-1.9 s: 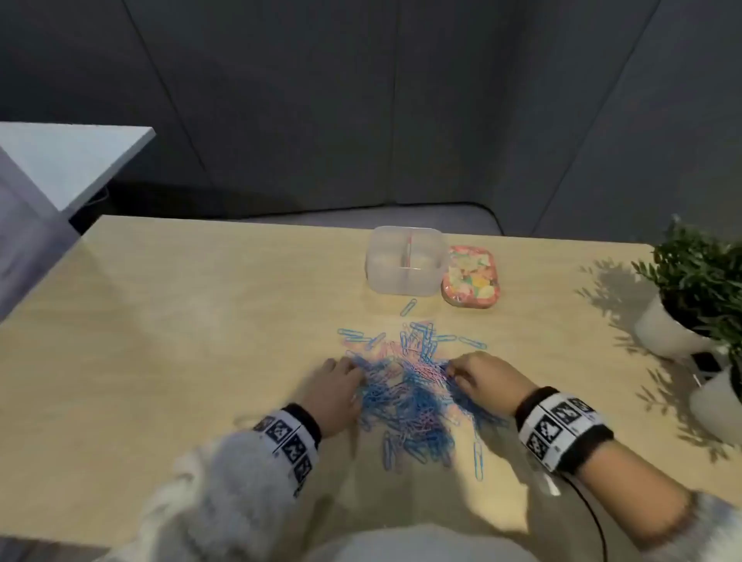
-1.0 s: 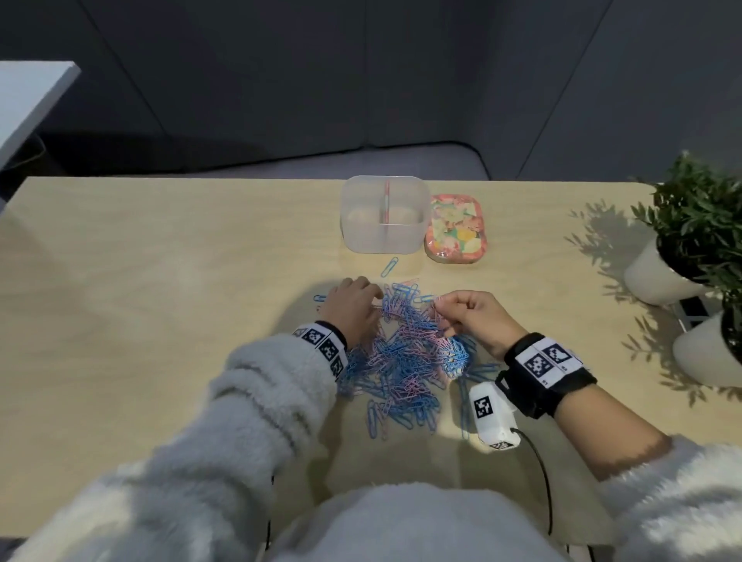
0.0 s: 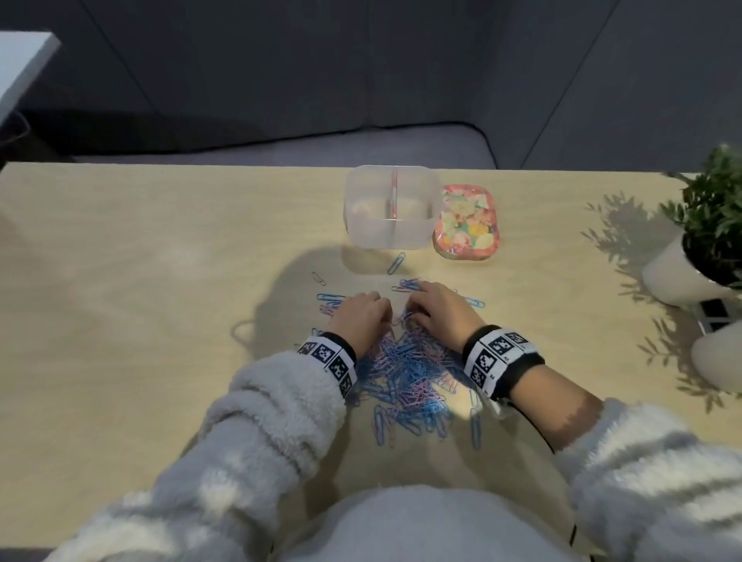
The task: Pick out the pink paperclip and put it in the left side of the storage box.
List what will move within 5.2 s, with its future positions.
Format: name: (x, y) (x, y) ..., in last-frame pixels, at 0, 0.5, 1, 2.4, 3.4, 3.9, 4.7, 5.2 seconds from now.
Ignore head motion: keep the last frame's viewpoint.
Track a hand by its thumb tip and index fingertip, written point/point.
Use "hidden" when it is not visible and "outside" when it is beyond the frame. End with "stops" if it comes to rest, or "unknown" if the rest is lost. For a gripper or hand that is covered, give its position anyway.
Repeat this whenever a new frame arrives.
pink paperclip: hidden (387, 287) (376, 191) hidden hidden hidden hidden hidden
pink paperclip: (318, 278) (318, 278) hidden hidden hidden hidden hidden (340, 232)
left hand: (387, 321)/(386, 314) (377, 286)/(383, 287) (373, 191)/(382, 200) (311, 293)/(307, 295) (325, 305)/(330, 307) (350, 324)/(336, 333) (342, 322)/(333, 331) (331, 225)/(325, 234)
right hand: (414, 315)/(411, 312) (450, 283)/(449, 284) (421, 283)/(414, 284) (349, 287)/(348, 287) (390, 299)/(394, 298) (357, 301)/(368, 298) (360, 309)/(367, 319) (373, 325)/(371, 325)

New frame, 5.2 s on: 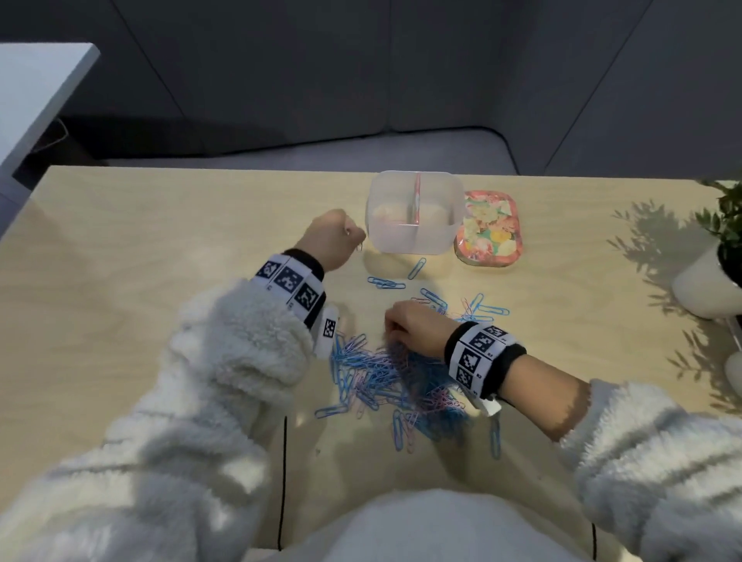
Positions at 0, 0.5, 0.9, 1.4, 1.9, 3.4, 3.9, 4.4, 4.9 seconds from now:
left hand: (354, 230)/(348, 239) (399, 201)/(391, 206) (338, 275)/(344, 271) (323, 352)/(327, 348) (320, 322)/(327, 317) (344, 328)/(349, 328) (355, 322)/(372, 328) (372, 354)/(372, 346) (360, 337)/(360, 337)
right hand: (393, 330)/(390, 330) (429, 234)/(430, 245) (390, 209)/(390, 215) (354, 344)/(351, 338) (365, 329)/(362, 322) (428, 355)/(425, 355) (386, 308)/(385, 308) (397, 343)/(400, 340) (400, 198)/(395, 208)

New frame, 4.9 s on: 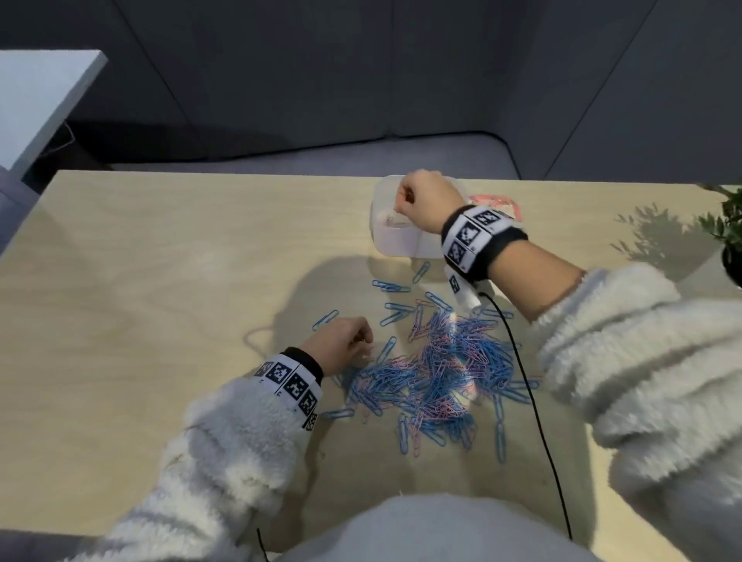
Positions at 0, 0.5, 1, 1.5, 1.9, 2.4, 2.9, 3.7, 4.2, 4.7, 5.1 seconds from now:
pink paperclip: hidden hidden hidden hidden hidden hidden hidden hidden hidden (482, 319) (470, 293)
left hand: (365, 340)/(366, 340) (388, 227)/(390, 231) (416, 219)/(420, 213) (411, 327)/(407, 324) (391, 300)/(400, 305) (402, 298)/(401, 302) (408, 305)/(401, 317) (404, 313)/(400, 318) (436, 337)/(422, 339) (432, 312)/(432, 322) (437, 327)/(435, 323)
right hand: (405, 202)/(401, 211) (436, 250)/(426, 251) (459, 307)/(446, 304) (438, 304)/(436, 304) (456, 296)/(454, 293) (440, 325)/(446, 321) (423, 320)/(422, 315) (483, 309)/(474, 314) (443, 346)/(444, 345) (482, 314)/(476, 313) (471, 281)/(470, 286)

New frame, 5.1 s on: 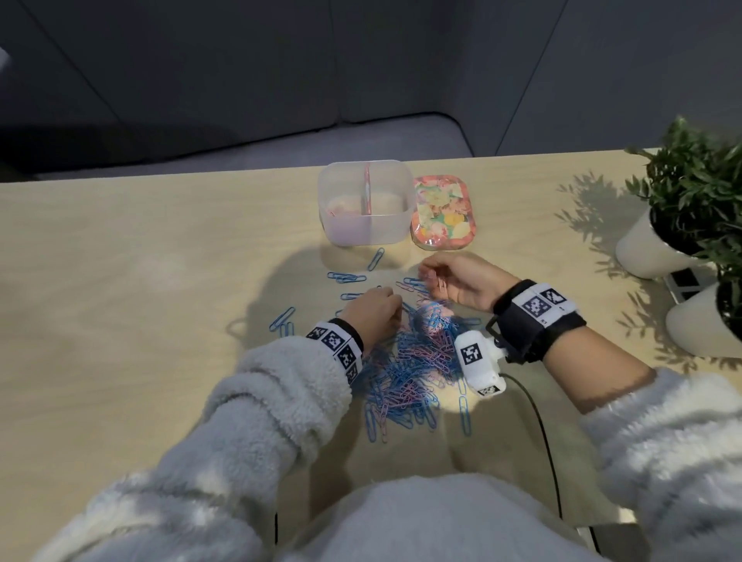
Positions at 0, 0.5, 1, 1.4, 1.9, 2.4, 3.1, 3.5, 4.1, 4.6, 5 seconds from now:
left hand: (396, 312)/(394, 309) (351, 272)/(355, 272) (359, 204)/(358, 195) (405, 276)/(405, 272) (401, 284)/(401, 280) (391, 298)/(386, 308) (394, 305)/(397, 308) (408, 299)/(407, 303) (422, 305)/(419, 303) (425, 297)/(419, 293) (424, 303)/(422, 299)
right hand: (423, 264)/(421, 269) (351, 185)/(335, 188) (440, 228)/(425, 225) (426, 295)/(420, 294) (430, 300)/(423, 296) (460, 269)/(456, 280) (460, 287)/(450, 280) (441, 320)/(441, 321) (442, 314)/(450, 314) (461, 301)/(462, 312) (456, 312)/(453, 309)

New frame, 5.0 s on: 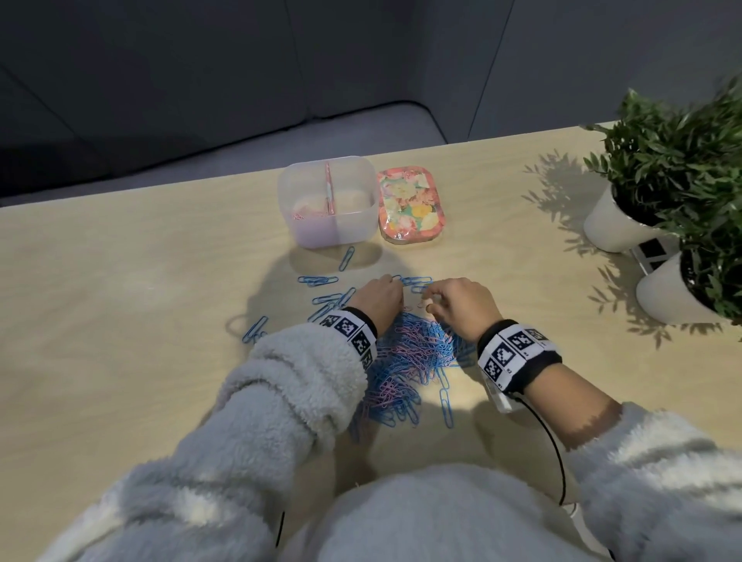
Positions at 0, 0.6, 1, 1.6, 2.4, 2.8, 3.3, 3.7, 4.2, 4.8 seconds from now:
pink paperclip: hidden hidden hidden (389, 290) (357, 274) (338, 264) (338, 268) hidden hidden hidden
left hand: (397, 298)/(396, 294) (384, 277)/(385, 286) (394, 300)/(395, 295) (349, 283)/(347, 285) (295, 197)/(306, 191) (355, 278)/(354, 274) (341, 275)/(338, 269) (316, 310)/(320, 309) (278, 393)/(278, 390) (275, 394)/(283, 391)
right hand: (430, 304)/(427, 302) (434, 305)/(435, 309) (429, 317)/(433, 326) (397, 290)/(403, 296) (382, 283)/(387, 285) (344, 256)/(333, 254) (338, 261)/(338, 260) (309, 179)/(311, 190) (310, 335)/(304, 337) (337, 356)/(332, 359)

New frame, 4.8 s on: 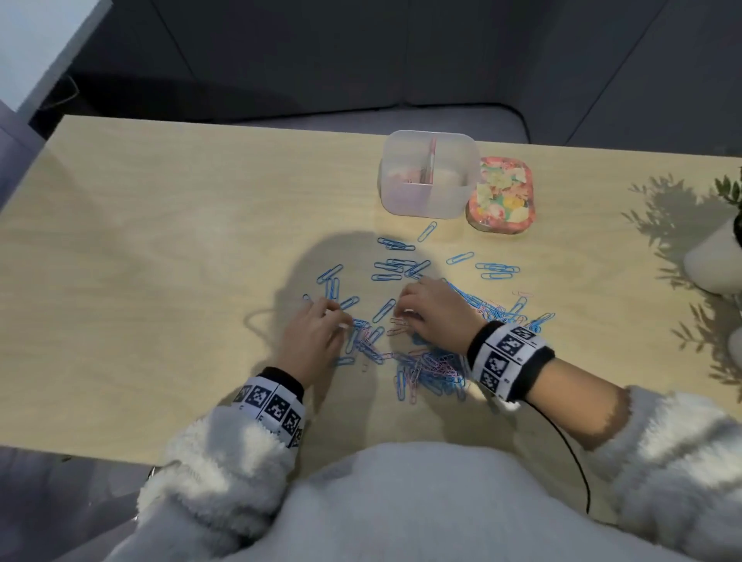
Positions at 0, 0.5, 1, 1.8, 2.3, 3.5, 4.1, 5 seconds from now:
pink paperclip: hidden hidden hidden hidden (410, 317) (435, 296) (423, 314) hidden
left hand: (340, 332)/(345, 334) (359, 352)/(350, 351) (352, 341)/(351, 341) (397, 320)/(392, 318) (366, 358)/(367, 349) (409, 296)/(413, 306) (406, 318)/(408, 316) (410, 163)/(415, 160)
right hand: (403, 315)/(397, 318) (380, 336)/(381, 333) (428, 310)/(421, 311) (418, 318)/(421, 316) (409, 322)/(417, 314) (445, 296)/(436, 288) (430, 307)/(434, 312) (447, 245)/(449, 245)

